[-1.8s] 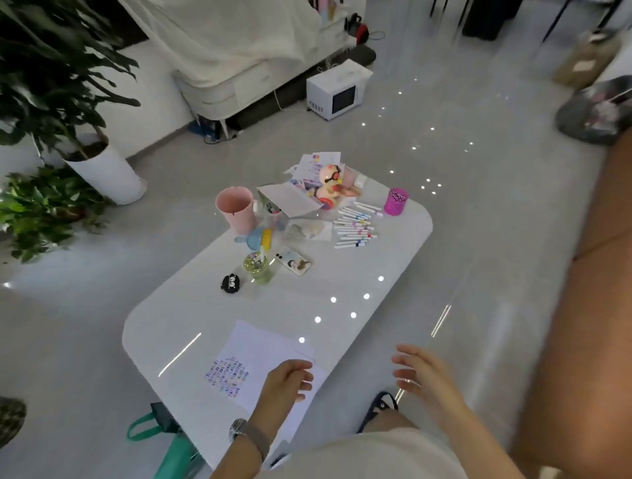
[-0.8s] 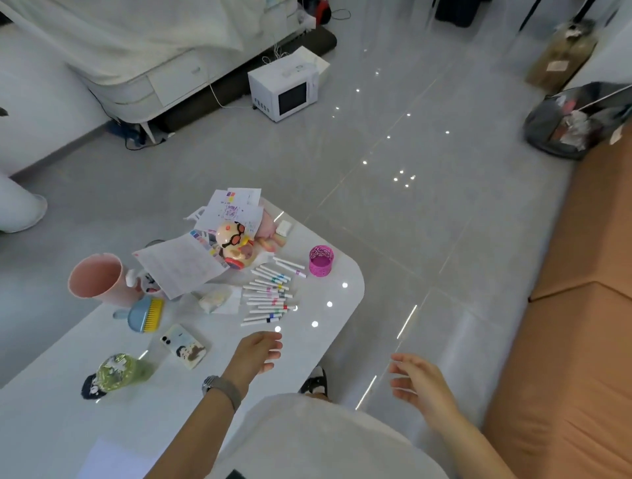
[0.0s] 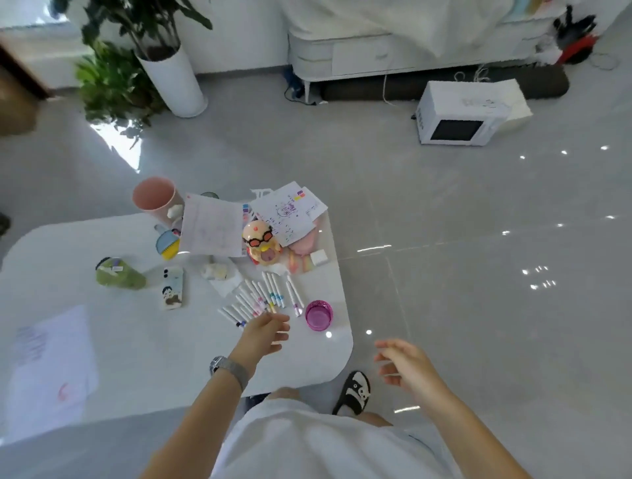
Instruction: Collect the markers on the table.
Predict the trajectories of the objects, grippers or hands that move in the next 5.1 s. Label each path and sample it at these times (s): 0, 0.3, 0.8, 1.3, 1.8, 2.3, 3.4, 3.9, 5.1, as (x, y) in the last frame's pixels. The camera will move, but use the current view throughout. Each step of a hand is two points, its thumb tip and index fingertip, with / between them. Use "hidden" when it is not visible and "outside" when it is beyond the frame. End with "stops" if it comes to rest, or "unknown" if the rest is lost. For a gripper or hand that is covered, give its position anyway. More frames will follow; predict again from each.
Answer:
bunch of white markers: (259, 298) (259, 298) (259, 298) (259, 298) (259, 297) (262, 286) (259, 284) (254, 290) (247, 283)
white marker with red band: hidden hidden (251, 316) (251, 316) hidden hidden (262, 296) (262, 298) hidden
left hand: (280, 320)/(290, 320) (269, 333)/(280, 328) (250, 331)/(257, 325) (249, 309)/(223, 327) (234, 319)/(231, 322) (266, 295)/(260, 301) (271, 274)/(272, 277) (262, 280)/(263, 282) (264, 280)/(262, 280)
right hand: (385, 352)/(375, 348) (345, 321)/(336, 321) (295, 295)/(298, 284) (289, 304)/(301, 287) (292, 290)/(293, 289) (268, 294)/(280, 284) (258, 283)/(257, 286) (256, 291)/(253, 273) (268, 293)/(258, 291)

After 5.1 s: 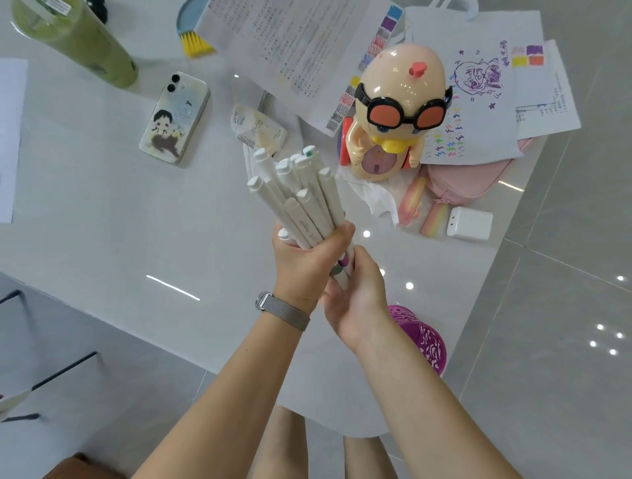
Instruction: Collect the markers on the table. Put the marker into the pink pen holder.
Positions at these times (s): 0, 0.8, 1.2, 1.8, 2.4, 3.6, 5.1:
bunch of white markers: (304, 209) (302, 242) (316, 256) (293, 338) hidden hidden hidden
pink perforated pen holder: (419, 341) (419, 341) (419, 341) (419, 358) hidden hidden hidden
left hand: (350, 228)/(344, 229) (341, 249)/(339, 243) (348, 265)/(338, 259) (340, 345)/(327, 324) unknown
right hand: (337, 250)/(319, 239) (390, 264)/(373, 250) (417, 373)/(431, 296) (406, 359)/(418, 317) unknown

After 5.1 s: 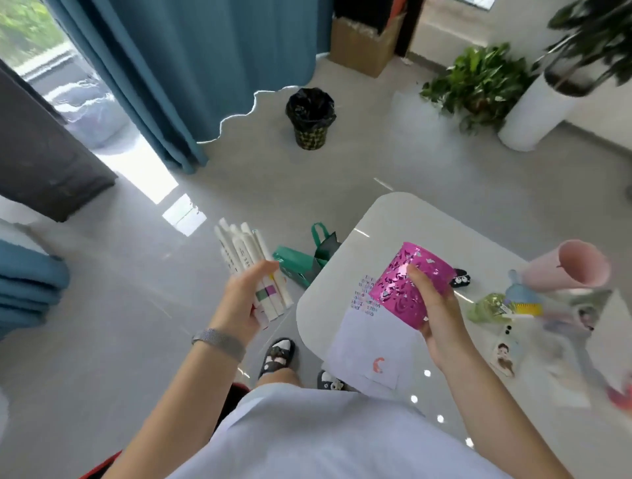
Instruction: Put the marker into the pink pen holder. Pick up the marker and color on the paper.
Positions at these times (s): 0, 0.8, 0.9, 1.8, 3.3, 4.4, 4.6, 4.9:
bunch of white markers: (254, 269) (341, 285) (350, 294) (366, 298) (436, 344) (462, 355) stops
pink perforated pen holder: (412, 284) (430, 358) (430, 357) (448, 321) stops
left hand: (282, 265)/(276, 263) (367, 293)/(362, 290) (375, 304)/(370, 301) (373, 322)/(369, 322) (416, 354)/(420, 356) (362, 349)/(372, 334) (362, 351)/(371, 335) (354, 341)/(358, 328)
right hand: (405, 270)/(414, 262) (426, 341)/(441, 352) (426, 344)/(443, 353) (419, 341)/(437, 344) (442, 366)/(441, 363) (413, 349)/(412, 334) (412, 349)/(421, 340) (411, 353)/(415, 343)

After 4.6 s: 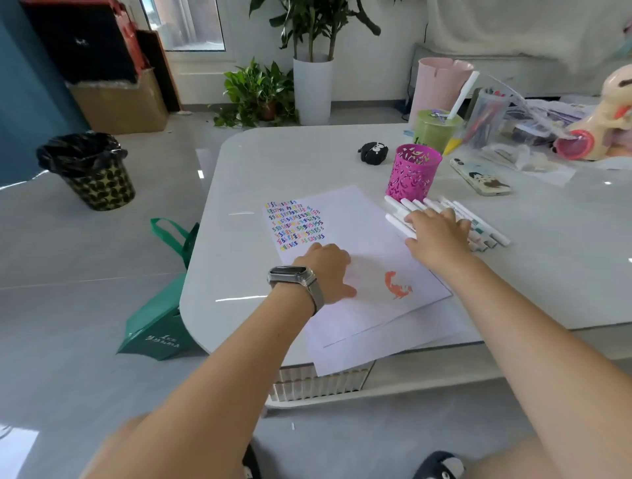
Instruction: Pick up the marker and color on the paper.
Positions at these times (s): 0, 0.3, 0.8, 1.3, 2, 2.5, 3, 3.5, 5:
white marker with red band: hidden hidden (322, 238) (324, 220) (369, 188) (318, 216) (312, 219) (310, 221) (345, 222)
left hand: (357, 287)/(346, 259) (331, 289)/(321, 268) (297, 276)/(296, 263) (317, 241)/(310, 273) (284, 277)/(257, 277) (287, 260)/(261, 274) (287, 260)/(261, 273) (288, 262)/(264, 275) (316, 243)/(320, 255)
right hand: (410, 235)/(408, 217) (416, 235)/(406, 223) (312, 235)/(319, 235) (323, 196)/(322, 217) (354, 171)/(358, 179) (292, 221)/(309, 224) (288, 227)/(301, 230) (288, 232)/(300, 232) (334, 221)/(322, 211)

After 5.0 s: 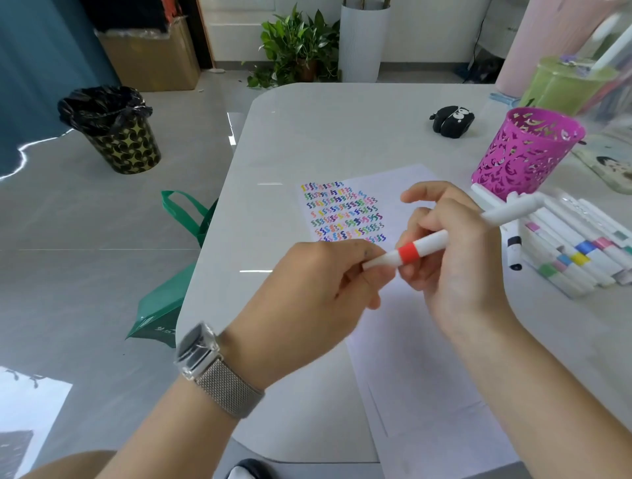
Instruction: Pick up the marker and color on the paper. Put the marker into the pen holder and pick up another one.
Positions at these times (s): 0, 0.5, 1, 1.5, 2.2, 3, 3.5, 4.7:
pink perforated pen holder: (526, 154) (526, 154) (526, 154) (526, 154) (510, 155) (433, 155) stops
white marker with red band: (449, 235) (447, 253) (381, 223) outside (425, 124) stops
white marker with black band: (513, 233) (513, 233) (513, 233) (513, 233) (513, 233) (510, 233) (434, 203) (428, 196)
left hand: (390, 265)/(395, 284) (405, 266)/(394, 295) (361, 219)/(358, 237) (365, 279)/(355, 251) (370, 283)/(354, 249) (365, 283)/(348, 245) (385, 262)/(369, 225) (316, 268)/(292, 287)
right hand: (418, 225)/(403, 209) (407, 242)/(399, 251) (380, 228)/(378, 216) outside (526, 155)/(538, 137) (485, 220)/(519, 208) (410, 194)/(413, 197) (383, 188)/(394, 211)

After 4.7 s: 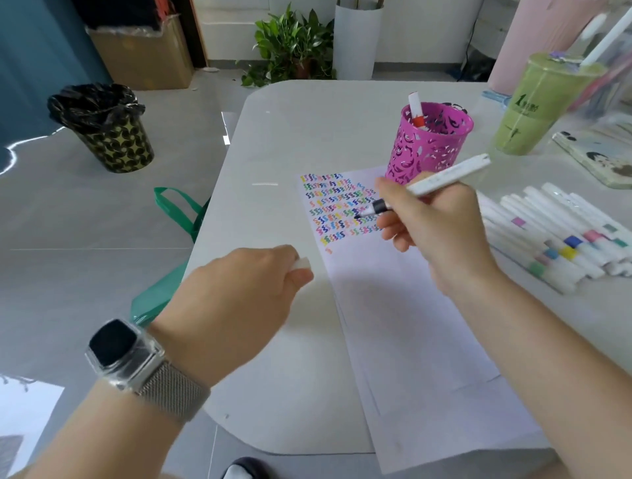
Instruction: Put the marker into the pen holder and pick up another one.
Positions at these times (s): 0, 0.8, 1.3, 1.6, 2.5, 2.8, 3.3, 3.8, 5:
white marker with black band: (423, 187) (381, 220) (383, 219) (420, 194) (382, 210) (375, 220) (378, 247) (378, 214) (481, 92)
left hand: (312, 260)/(288, 280) (323, 272)/(279, 295) (324, 273)/(284, 293) (326, 262)/(286, 287) (347, 240)/(337, 249) (343, 228)/(323, 253) (346, 253)/(322, 276) (355, 234)/(352, 242) (336, 255)/(332, 259)
right hand: (378, 180)/(390, 203) (347, 221)/(370, 236) (350, 223)/(376, 234) (374, 178)/(396, 201) (355, 188)/(380, 213) (346, 200)/(378, 224) (346, 227)/(374, 250) (349, 189)/(365, 214) (467, 104)/(513, 55)

